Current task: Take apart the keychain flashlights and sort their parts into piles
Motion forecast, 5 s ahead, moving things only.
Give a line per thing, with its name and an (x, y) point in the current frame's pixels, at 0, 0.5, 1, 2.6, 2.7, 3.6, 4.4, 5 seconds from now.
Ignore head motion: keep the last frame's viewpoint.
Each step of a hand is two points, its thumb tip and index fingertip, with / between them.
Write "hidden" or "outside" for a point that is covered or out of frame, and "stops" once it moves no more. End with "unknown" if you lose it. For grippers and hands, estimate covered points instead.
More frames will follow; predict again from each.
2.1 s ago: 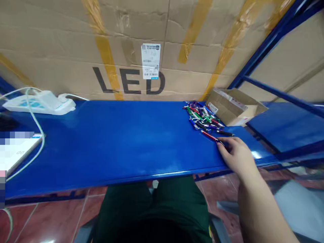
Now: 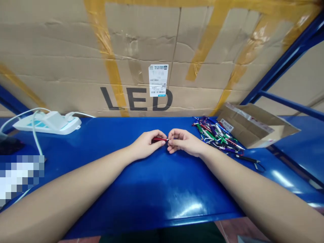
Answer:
red flashlight body: (159, 140) (161, 145) (164, 146) (167, 151) (168, 150) (166, 145) stops
red carabiner clip: (195, 153) (175, 144) hidden hidden hidden hidden (171, 144) (174, 149)
left hand: (167, 142)/(167, 140) (168, 148)/(165, 146) (168, 149)/(169, 149) (167, 150)/(168, 153) (167, 151)/(168, 153) (165, 146)/(166, 147) (166, 147)/(166, 147) (168, 148)/(165, 150)
right hand: (167, 141)/(169, 138) (170, 149)/(170, 150) (169, 150)/(176, 156) unknown

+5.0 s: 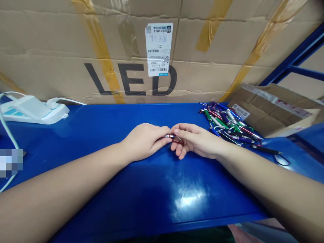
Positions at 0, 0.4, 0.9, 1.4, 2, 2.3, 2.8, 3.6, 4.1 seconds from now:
red flashlight body: (168, 136) (167, 136) (167, 137) (169, 136) (160, 134) (159, 131) (164, 130) (163, 126) (161, 128)
red carabiner clip: (178, 140) (174, 137) (174, 140) (176, 136) (177, 130) (178, 133) hidden hidden (177, 136)
silver end cap: hidden hidden hidden hidden (172, 130) (174, 135) (177, 135) (181, 134) (174, 135)
left hand: (170, 139)/(167, 140) (171, 140)/(167, 140) (170, 139)/(166, 141) (173, 139)/(169, 139) (169, 134)/(169, 136) (167, 134)/(169, 132) (169, 132)/(174, 129) (164, 128)/(169, 129) (161, 130)/(167, 130)
right hand: (171, 132)/(172, 134) (175, 142)/(180, 139) (173, 148)/(175, 140) (173, 139)/(173, 144) (176, 133)/(172, 135) (182, 134)/(175, 135) (176, 120)/(169, 127) (182, 139)/(173, 132) (186, 132)/(182, 129)

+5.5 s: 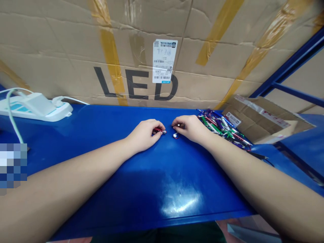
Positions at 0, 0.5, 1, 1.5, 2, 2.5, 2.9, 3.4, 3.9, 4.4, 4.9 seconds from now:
red flashlight body: (159, 130) (157, 129) (157, 129) (155, 128) (155, 129) (155, 129) (155, 129) (155, 129) (154, 129) (155, 128) (156, 122)
left hand: (161, 132)/(165, 132) (160, 131)/(163, 130) (159, 130)/(163, 130) (157, 130)/(158, 130) (157, 130)/(158, 130) (156, 131)/(158, 131) (157, 130)/(158, 130) (157, 131)/(158, 130) (157, 130)/(158, 130) (157, 130)/(157, 129) (156, 118)/(158, 114)
right hand: (176, 127)/(172, 128) (170, 125)/(164, 128) (171, 125)/(167, 127) (176, 127)/(171, 127) (169, 125)/(167, 127) (171, 126)/(169, 127) (176, 126)/(171, 126) (175, 124)/(172, 125) (168, 121)/(165, 122) (174, 128)/(172, 130) (178, 136)/(174, 134)

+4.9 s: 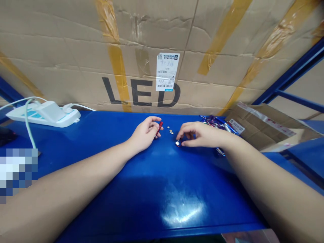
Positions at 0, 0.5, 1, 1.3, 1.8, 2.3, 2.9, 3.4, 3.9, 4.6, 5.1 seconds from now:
red flashlight body: (159, 129) (159, 128) (158, 131) (160, 134) (161, 133) (160, 133) (161, 133) (162, 134) (162, 136) (160, 133) (164, 135)
red carabiner clip: (178, 142) (178, 142) (173, 135) (172, 134) (170, 134) (170, 134) (171, 135) (171, 136) (171, 136) (186, 125) (185, 126)
silver end cap: (177, 143) (177, 142) (172, 136) (168, 136) (166, 134) (166, 133) (166, 134) (166, 134) (167, 136) (163, 133) (169, 136)
left hand: (159, 125)/(160, 121) (161, 127)/(162, 123) (164, 137)/(164, 133) (171, 138)/(168, 136) (169, 136)/(166, 133) (167, 135)/(163, 136) (167, 137)/(164, 135) (168, 137)/(166, 136) (168, 139)/(166, 138) (165, 135)/(163, 134) (169, 137)/(171, 135)
right hand: (181, 143)/(177, 141) (179, 145)/(178, 145) (173, 135)/(172, 133) (170, 135)/(172, 133) (170, 138)/(171, 136) (167, 134)/(169, 136) (169, 137)/(174, 136) (170, 138)/(176, 136) (174, 138)/(175, 141) (187, 126)/(189, 129) (172, 136)/(173, 133)

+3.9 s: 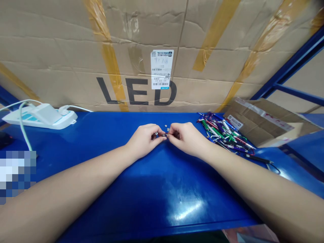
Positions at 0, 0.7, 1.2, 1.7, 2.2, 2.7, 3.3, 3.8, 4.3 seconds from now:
red flashlight body: (158, 134) (157, 132) (160, 133) (160, 134) (139, 118) (126, 121) (123, 130) stops
red carabiner clip: (168, 135) (183, 123) (182, 124) (180, 126) (179, 129) (181, 129) hidden hidden hidden
silver end cap: (164, 135) (160, 132) (166, 134) (167, 135) (171, 147) (174, 160) stops
left hand: (164, 137)/(162, 137) (162, 134)/(160, 133) (165, 136)/(167, 134) (164, 137)/(164, 133) (137, 121)/(141, 118) (126, 124)/(129, 120) (125, 133)/(125, 126) (126, 135)/(127, 128) (124, 134)/(126, 128)
right hand: (170, 137)/(172, 139) (184, 124)/(186, 127) (168, 134)/(169, 132) (170, 137)/(171, 136) (178, 156)/(174, 159) (186, 129)/(180, 130) (177, 133)/(174, 125) (169, 132)/(165, 131) (162, 132)/(160, 131)

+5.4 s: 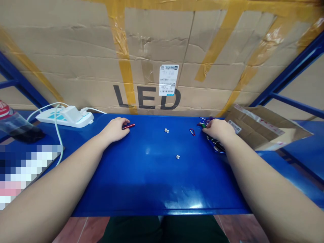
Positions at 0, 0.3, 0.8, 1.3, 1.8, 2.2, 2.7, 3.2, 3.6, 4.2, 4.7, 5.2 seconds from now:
green flashlight body: (204, 126) (210, 125) (222, 104) (164, 142) (164, 138) (164, 138) (164, 139) (162, 138) (159, 137) (159, 138) (161, 142) (167, 143)
green carabiner clip: hidden hidden (228, 113) (177, 138) (174, 136) (172, 137) (172, 137) (181, 138) (193, 135) (188, 133) hidden hidden
left hand: (128, 128)/(129, 122) (129, 129)/(130, 121) (136, 126)/(137, 120) (172, 144)/(173, 142) (167, 141)/(170, 137) (166, 141)/(169, 138) (166, 141)/(168, 139) (165, 140)/(165, 138) (163, 139)/(162, 137) (163, 140)/(163, 138) (168, 143)/(166, 141) (169, 146)/(168, 144)
right hand: (204, 130)/(207, 130) (207, 126)/(211, 127) (224, 105)/(223, 108) (170, 144)/(175, 137) (173, 137)/(175, 136) (174, 138)/(177, 140) (176, 139)/(179, 143) (183, 139)/(185, 140) (193, 136)/(197, 136) (189, 134)/(188, 133) (174, 137)/(174, 142) (171, 144)/(172, 148)

